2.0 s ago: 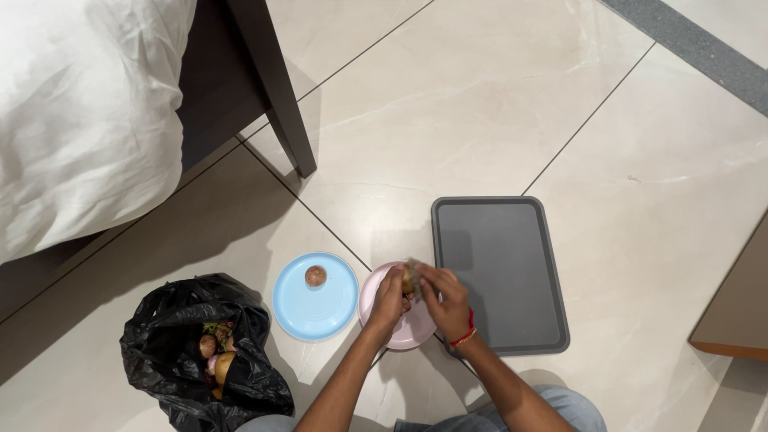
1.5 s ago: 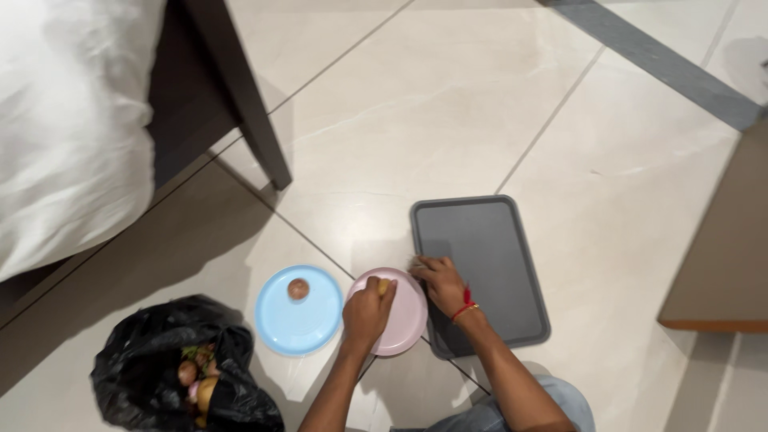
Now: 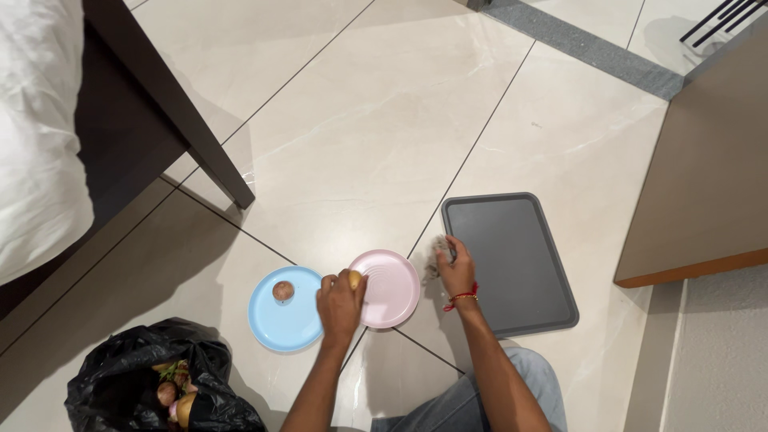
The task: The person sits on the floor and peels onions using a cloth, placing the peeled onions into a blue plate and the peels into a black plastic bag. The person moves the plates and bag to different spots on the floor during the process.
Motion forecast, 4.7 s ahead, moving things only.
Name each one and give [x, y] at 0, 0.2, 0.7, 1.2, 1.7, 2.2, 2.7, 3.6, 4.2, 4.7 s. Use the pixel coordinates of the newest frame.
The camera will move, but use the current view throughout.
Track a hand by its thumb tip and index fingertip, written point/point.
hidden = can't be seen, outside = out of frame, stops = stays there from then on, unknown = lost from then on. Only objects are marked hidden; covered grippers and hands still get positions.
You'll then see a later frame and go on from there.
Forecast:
yellow-brown potato: [354, 280] [399, 296] [454, 337] [442, 305] [432, 279] [428, 274] [424, 268] [411, 271] [413, 274] [405, 268]
small gray peeler: [442, 250] [415, 294] [470, 347] [452, 312] [438, 268] [426, 264] [436, 257] [417, 262] [427, 268] [413, 262]
gray rectangular tray: [509, 264] [531, 272] stops
left hand: [367, 279]/[353, 276] [390, 284]/[397, 289] [444, 317]/[455, 317] [436, 296]/[446, 292] [419, 270]/[430, 273] [410, 261]/[421, 262] [411, 258]/[424, 262] [405, 258]/[419, 264] [402, 262]/[416, 266] [396, 254]/[413, 272]
right hand: [440, 254]/[446, 240] [419, 290]/[415, 276] [474, 357]/[464, 325] [466, 325]/[456, 307] [446, 285]/[434, 268] [434, 285]/[427, 265] [437, 269]/[433, 253] [428, 274]/[420, 263] [427, 276]/[421, 263] [421, 277]/[415, 264]

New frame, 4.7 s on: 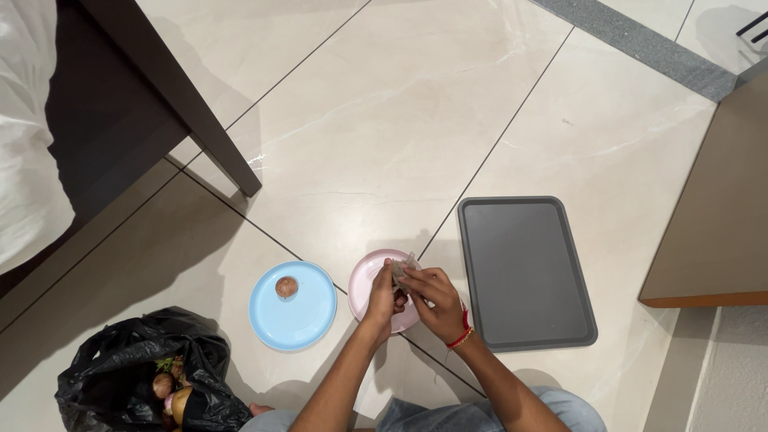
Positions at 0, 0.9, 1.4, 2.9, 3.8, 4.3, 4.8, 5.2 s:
yellow-brown potato: [398, 275] [411, 277] [419, 279] [415, 279] [416, 281] [407, 280] stops
small gray peeler: [406, 270] [406, 269] [425, 270] [427, 275] [429, 279] [412, 274] [417, 276] [423, 276]
left hand: [389, 260]/[406, 279] [395, 258]/[412, 277] [408, 264]/[421, 282] [408, 266]/[418, 269] [407, 266]/[417, 281] [396, 261]/[415, 288] [394, 260]/[415, 285] [401, 262]/[417, 281]
right hand: [414, 286]/[407, 272] [415, 282]/[406, 268] [430, 281]/[421, 264] [430, 283]/[421, 267] [428, 282]/[421, 266] [422, 289]/[409, 280] [423, 286]/[415, 272] [425, 286]/[421, 268]

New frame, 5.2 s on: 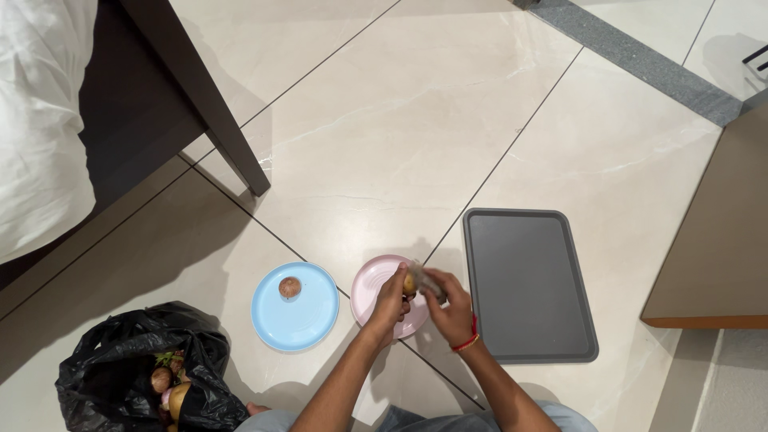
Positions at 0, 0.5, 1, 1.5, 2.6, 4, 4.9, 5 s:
yellow-brown potato: [409, 283] [408, 288] [410, 300] [407, 309] [406, 303] [399, 300] [395, 294] [393, 294]
small gray peeler: [424, 280] [420, 286] [423, 310] [419, 309] [416, 300] [410, 291] [407, 288] [398, 296]
left hand: [402, 264]/[417, 284] [400, 272]/[412, 285] [405, 290]/[411, 299] [400, 298]/[410, 301] [396, 293]/[410, 300] [388, 281]/[408, 306] [385, 281]/[400, 288] [383, 280]/[397, 286]
right hand: [425, 290]/[422, 272] [424, 295]/[419, 282] [434, 324]/[427, 314] [425, 325]/[419, 312] [429, 314]/[416, 302] [417, 304]/[409, 288] [416, 305]/[407, 291] [411, 313]/[399, 301]

